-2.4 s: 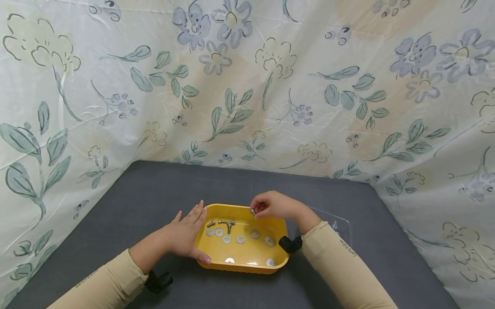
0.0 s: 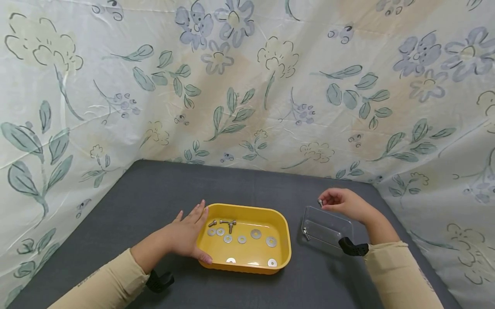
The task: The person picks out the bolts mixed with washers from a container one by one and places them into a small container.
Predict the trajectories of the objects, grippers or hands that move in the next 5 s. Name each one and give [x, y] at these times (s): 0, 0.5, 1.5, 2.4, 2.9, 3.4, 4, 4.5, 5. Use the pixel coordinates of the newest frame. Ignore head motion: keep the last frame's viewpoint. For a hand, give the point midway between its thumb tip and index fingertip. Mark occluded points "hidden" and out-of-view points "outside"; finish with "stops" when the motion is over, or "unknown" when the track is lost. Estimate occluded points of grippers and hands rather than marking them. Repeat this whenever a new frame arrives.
silver bolt: [321, 203] [323, 206] [332, 251] [332, 251] hidden hidden hidden hidden hidden
right hand: [323, 207] [326, 209] [325, 207] [307, 201] [286, 202] [264, 205] [245, 212] [239, 220] [236, 226]

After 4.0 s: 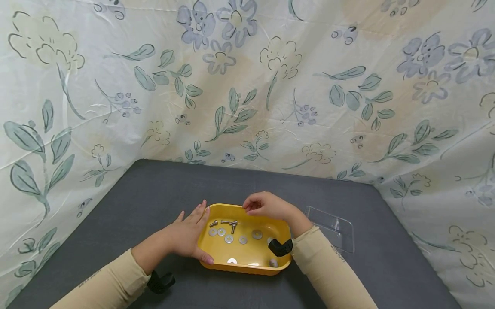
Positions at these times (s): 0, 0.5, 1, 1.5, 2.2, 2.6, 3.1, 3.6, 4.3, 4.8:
silver bolt: [234, 223] [234, 223] [234, 223] [235, 225] [236, 234] [238, 233] [239, 232] [239, 234] [245, 217] [260, 206]
silver bolt: [233, 229] [233, 229] [233, 229] [233, 229] [236, 241] stops
right hand: [247, 213] [240, 221] [237, 227] [237, 230] [239, 237] [242, 236] [239, 237] [241, 238] [247, 220] [260, 209]

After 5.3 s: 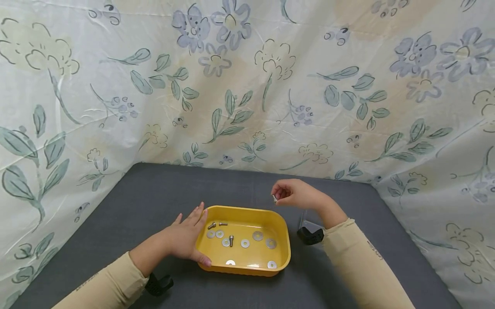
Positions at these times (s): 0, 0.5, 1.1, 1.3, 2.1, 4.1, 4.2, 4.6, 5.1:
silver bolt: [275, 198] [298, 197] [319, 201] [321, 207] [324, 211] hidden hidden hidden hidden
right hand: [276, 202] [300, 199] [320, 205] [324, 209] [327, 214] [282, 201] [278, 201] [265, 205] [250, 212]

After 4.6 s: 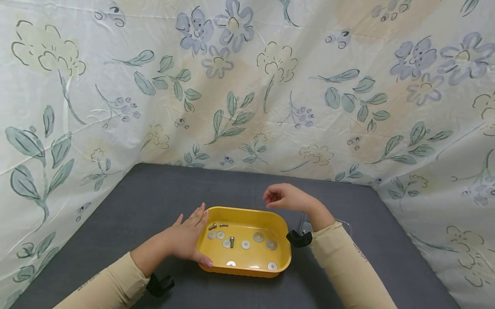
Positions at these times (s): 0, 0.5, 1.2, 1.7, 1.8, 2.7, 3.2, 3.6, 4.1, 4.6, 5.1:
silver bolt: [232, 242] [232, 242] [232, 242] [232, 242] [232, 242] [231, 242] [232, 240] [232, 239] [233, 227] [239, 221] [248, 210]
right hand: [266, 206] [251, 212] [237, 225] [233, 236] [232, 239] [231, 247] [233, 244] [233, 242] [235, 232] [241, 225] [250, 214]

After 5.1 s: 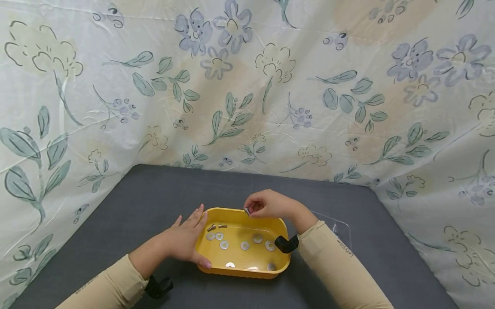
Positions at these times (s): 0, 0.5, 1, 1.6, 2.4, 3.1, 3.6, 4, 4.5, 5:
silver bolt: [247, 211] [266, 201] [286, 196] [307, 199] [319, 209] [321, 212] [319, 214] hidden hidden hidden
right hand: [249, 215] [267, 205] [287, 199] [309, 203] [322, 212] [323, 215] [323, 215] [322, 214] [315, 210] [296, 207]

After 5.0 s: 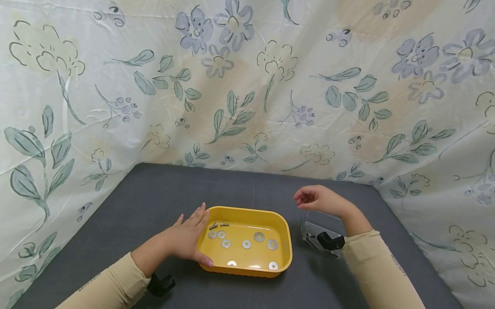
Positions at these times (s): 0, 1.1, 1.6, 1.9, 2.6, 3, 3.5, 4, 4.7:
silver bolt: [224, 225] [224, 225] [224, 225] [224, 225] [222, 227] [222, 234] [225, 237] [226, 237] [226, 227]
right hand: [298, 206] [243, 216] [232, 225] [229, 228] [226, 231] [223, 237] [226, 241] [227, 240] [227, 230]

